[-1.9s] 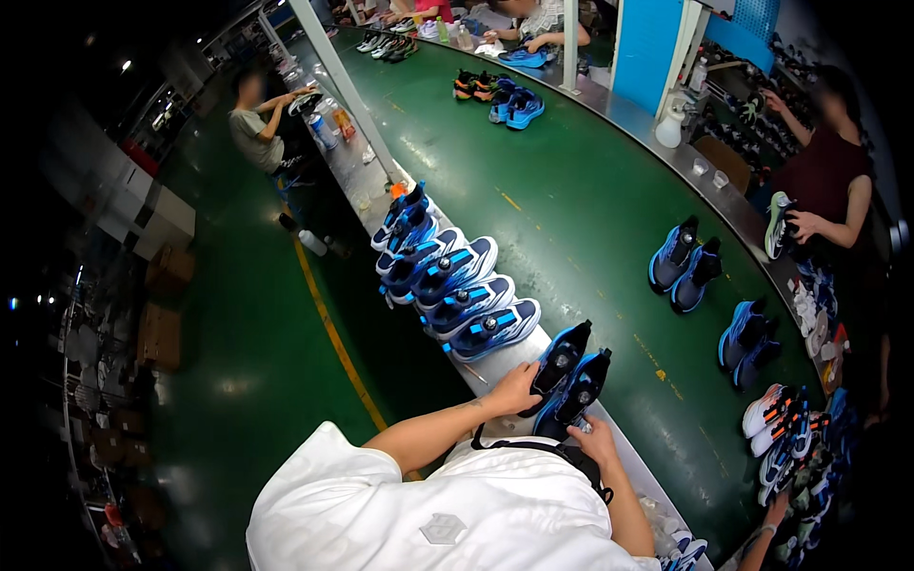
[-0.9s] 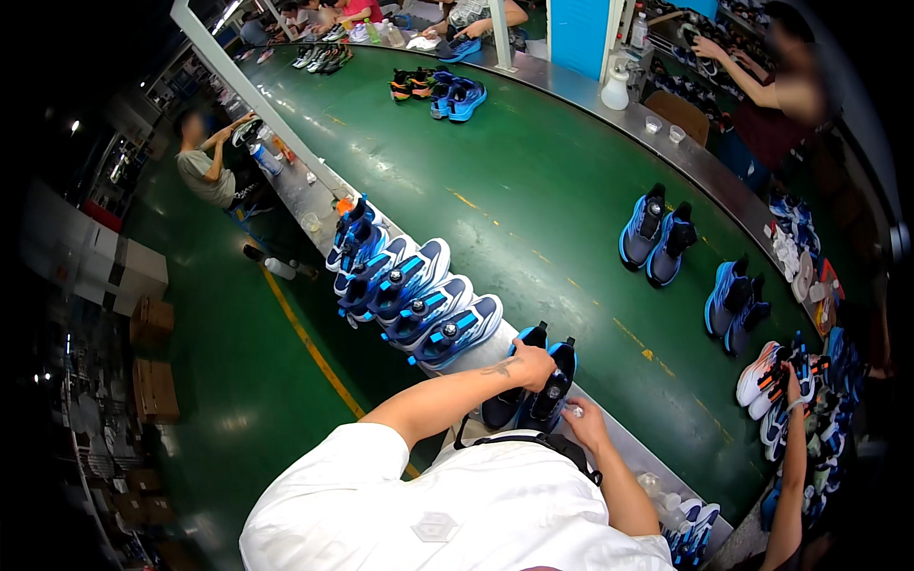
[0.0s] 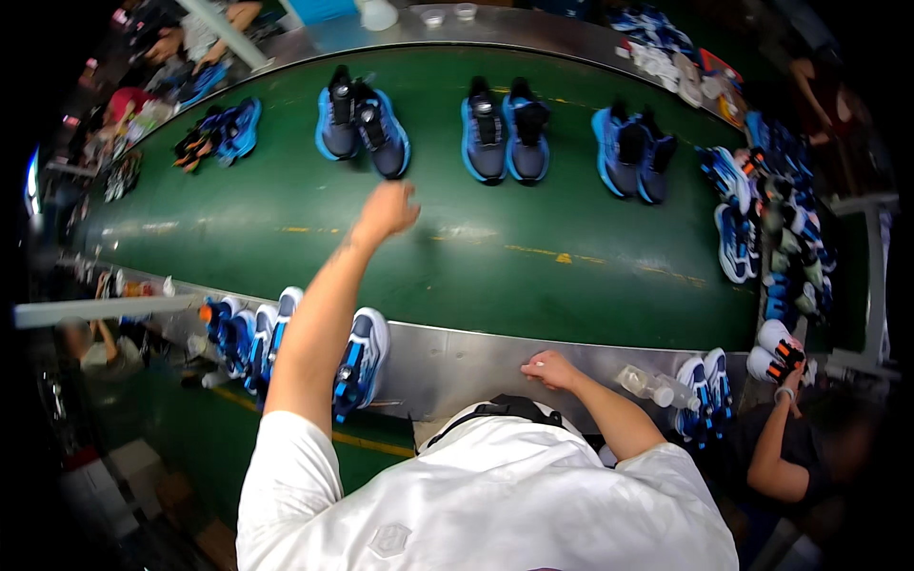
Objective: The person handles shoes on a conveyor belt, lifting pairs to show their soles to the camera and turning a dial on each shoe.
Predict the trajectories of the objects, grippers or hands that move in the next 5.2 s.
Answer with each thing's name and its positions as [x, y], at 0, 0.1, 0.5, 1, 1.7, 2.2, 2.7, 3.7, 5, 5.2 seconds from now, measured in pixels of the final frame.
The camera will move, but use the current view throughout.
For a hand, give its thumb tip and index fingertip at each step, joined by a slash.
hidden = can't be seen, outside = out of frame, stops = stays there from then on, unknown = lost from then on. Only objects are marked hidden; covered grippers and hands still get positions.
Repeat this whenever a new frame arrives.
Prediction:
left hand: [414, 208]/[408, 193] [435, 260]/[428, 249] [431, 352]/[432, 381] [430, 353]/[430, 386] [448, 355]/[449, 388] [448, 354]/[447, 387] [445, 353]/[446, 386] [441, 346]/[439, 377] [350, 382]/[327, 345] [335, 373]/[329, 348]
right hand: [523, 368]/[533, 378] [523, 368]/[531, 378] [519, 362]/[527, 374] [515, 365]/[522, 378] [535, 361]/[542, 375] [536, 361]/[544, 374] [536, 358]/[543, 372] [525, 356]/[528, 368] [536, 354]/[543, 368] [534, 352]/[540, 366]

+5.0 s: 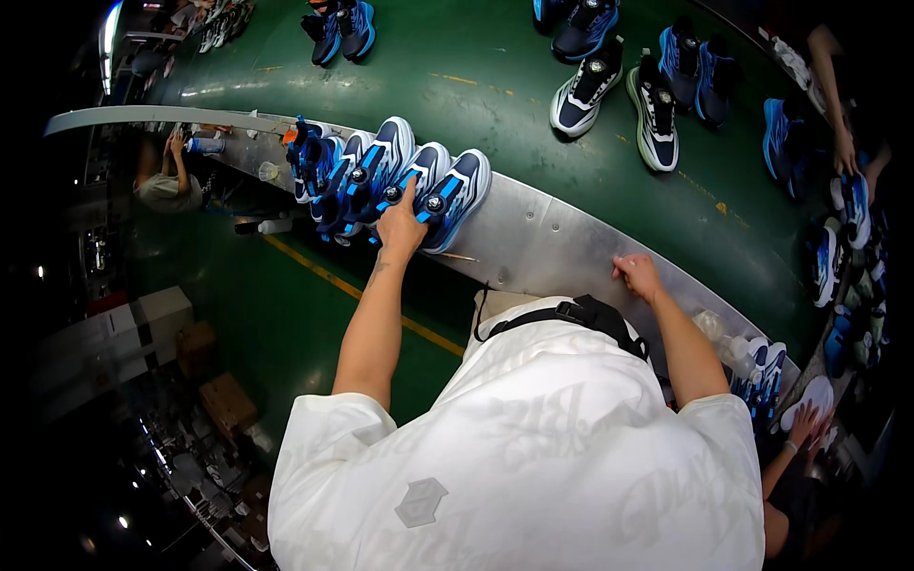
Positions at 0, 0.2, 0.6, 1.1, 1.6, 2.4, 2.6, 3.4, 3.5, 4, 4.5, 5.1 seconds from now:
blue and white dial sneaker: [414, 183] [414, 184] [443, 202] hidden hidden [531, 178] [549, 204] [539, 200] [537, 201] [537, 209] [539, 213] [538, 228]
blue and white dial sneaker: [454, 200] [447, 192] [483, 177] [538, 200] [545, 200] [584, 197] [596, 202] [621, 220] [620, 221] [620, 226] [626, 229] [640, 242]
left hand: [422, 224]/[412, 180] [411, 208]/[414, 181] [456, 201]/[463, 187] [502, 231]/[508, 218] [505, 235]/[514, 216] [546, 240]/[538, 199] [569, 258]/[570, 216] [518, 222]/[525, 212] [512, 222]/[521, 210] [508, 238]/[518, 224] [510, 240]/[523, 226] [528, 238]/[563, 258]
right hand: [616, 259]/[618, 277] [615, 256]/[616, 274] [610, 260]/[604, 271] [609, 252]/[599, 265] [610, 256]/[605, 262] [569, 278]/[632, 216] [601, 252]/[627, 231] [631, 260]/[626, 243] [630, 269]/[625, 248] [634, 283]/[620, 259] [629, 267]/[617, 256] [631, 241]/[594, 256]

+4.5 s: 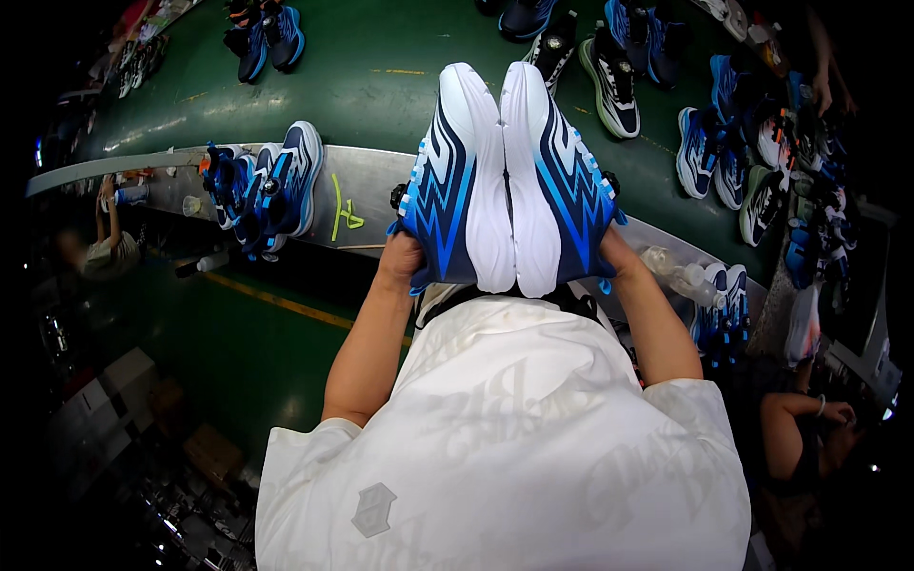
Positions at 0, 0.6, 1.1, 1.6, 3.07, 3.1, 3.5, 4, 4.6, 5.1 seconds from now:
blue and white dial sneaker: [457, 183] [454, 196] [467, 189] [459, 169] [489, 183] [487, 183] [478, 187] stops
blue and white dial sneaker: [554, 183] [569, 190] [579, 186] [575, 158] [574, 150] [571, 148] [565, 154] [559, 156] [555, 163] [548, 170]
left hand: [432, 217]/[443, 199] [446, 209]/[488, 222] [469, 199]/[523, 216] [430, 210]/[459, 179] [446, 244]/[448, 150] [445, 242]/[448, 151] [443, 234]/[443, 149] [439, 213]/[438, 152] [436, 205]/[435, 147] [433, 202]/[433, 148]
right hand: [564, 219]/[550, 211] [558, 191]/[522, 214] [572, 192]/[525, 214] [565, 188]/[541, 180] [597, 201]/[593, 179] [596, 201]/[592, 179] [583, 199]/[585, 177] [581, 205]/[580, 190] [579, 217]/[574, 198] [573, 220]/[564, 200]

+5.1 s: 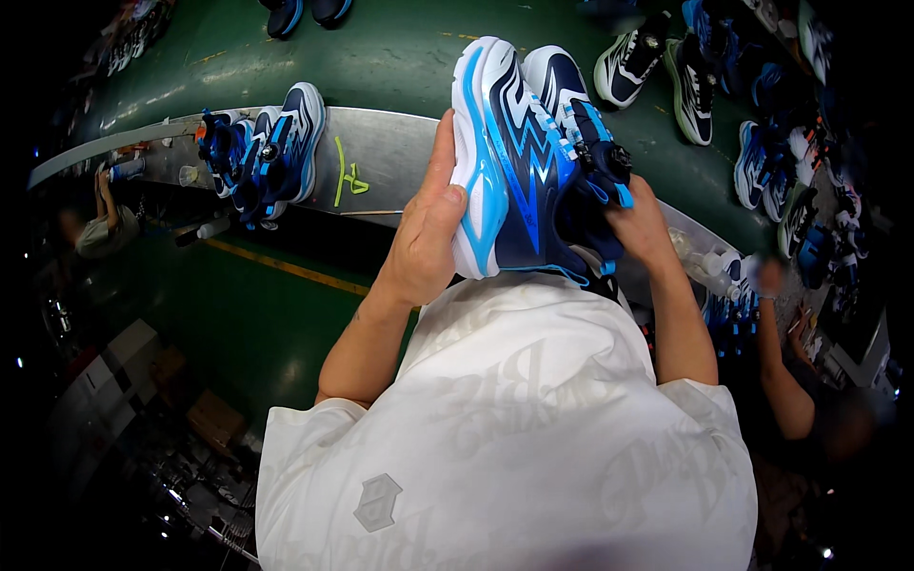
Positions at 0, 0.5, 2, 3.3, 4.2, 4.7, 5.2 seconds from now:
blue and white dial sneaker: [510, 164] [497, 151] [484, 86] [475, 114] [469, 134] [469, 130] [483, 138]
blue and white dial sneaker: [578, 146] [562, 145] [551, 97] [544, 119] [543, 131] [543, 128] [537, 137]
left hand: [457, 184]/[455, 117] [456, 165]/[451, 112] [452, 95]/[440, 70] [435, 121]/[438, 90] [419, 131]/[432, 102] [420, 127]/[438, 99] [445, 153]/[467, 122]
right hand: [601, 202]/[593, 179] [590, 196]/[584, 178] [577, 151]/[576, 133] [573, 166]/[573, 157] [568, 175]/[575, 180] [565, 170]/[573, 179] [560, 176]/[569, 166]

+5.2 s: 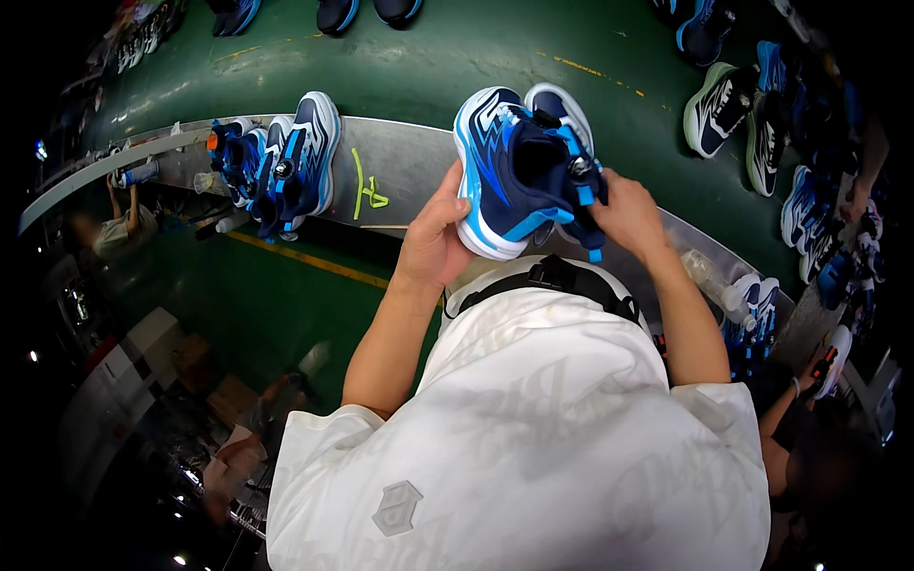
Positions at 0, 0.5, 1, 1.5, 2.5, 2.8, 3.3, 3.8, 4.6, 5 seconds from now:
blue and white dial sneaker: [510, 174] [526, 202] [526, 222] [523, 222] [543, 195] [525, 183] [491, 185] [518, 194] [487, 175] [480, 173]
blue and white dial sneaker: [568, 160] [558, 162] [558, 162] [558, 162] [558, 162] [558, 162] [558, 162] [595, 206] [552, 209] [569, 233]
thin wooden stick: [384, 226] [384, 226] [384, 226] [384, 226] [401, 197] [371, 165] [367, 182] stops
left hand: [468, 198]/[493, 149] [489, 242]/[508, 175] [478, 269]/[516, 194] [477, 271]/[516, 199] [397, 204]/[393, 202] [372, 170]/[366, 170] [479, 197]/[473, 186] [533, 232]/[526, 212] [500, 248]/[491, 228] [502, 248]/[499, 226]
right hand: [591, 201]/[601, 188] [564, 294]/[571, 227] [533, 307]/[556, 290] [528, 307]/[553, 292] [562, 259]/[572, 244] [533, 257]/[550, 240] [524, 223]/[524, 207] [558, 214]/[567, 208] [516, 230]/[526, 215] [530, 221]/[533, 218]

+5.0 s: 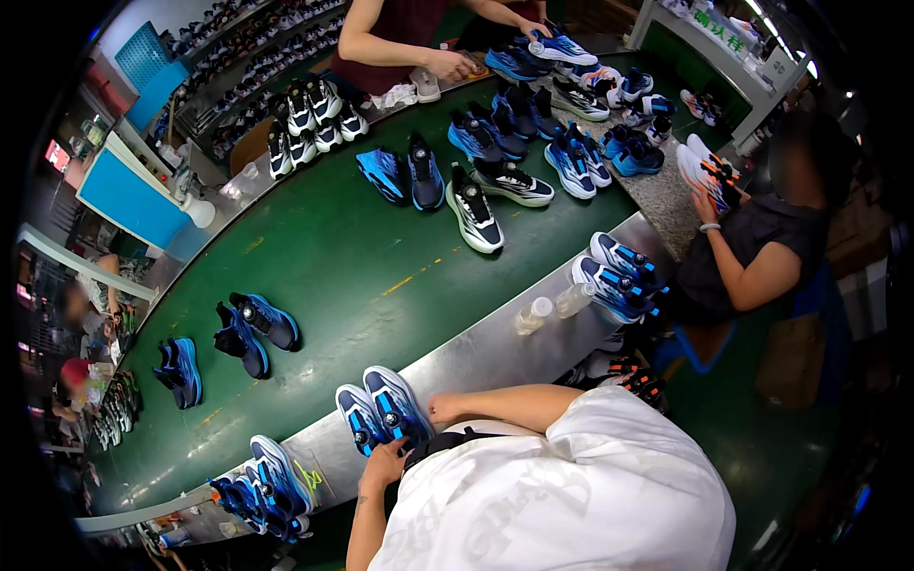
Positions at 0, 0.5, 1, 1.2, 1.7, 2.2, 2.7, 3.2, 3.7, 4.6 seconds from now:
blue and white dial sneaker: [363, 423] [348, 425] [290, 455] [290, 456] [294, 456] [294, 456] [294, 457] [295, 454] [294, 457] [287, 453]
blue and white dial sneaker: [398, 408] [384, 418] [323, 443] [322, 445] [323, 442] [323, 442] [322, 442] [321, 441] [319, 443] [315, 448]
left hand: [414, 450]/[406, 441] [384, 448]/[381, 454] [326, 470]/[324, 471] [326, 469]/[324, 471] [328, 465]/[325, 472] [326, 466]/[324, 471] [326, 467]/[321, 474] [329, 466]/[323, 473] [327, 469]/[324, 473] [315, 478]/[310, 481]
right hand: [430, 421]/[434, 418] [450, 393]/[462, 396] stops

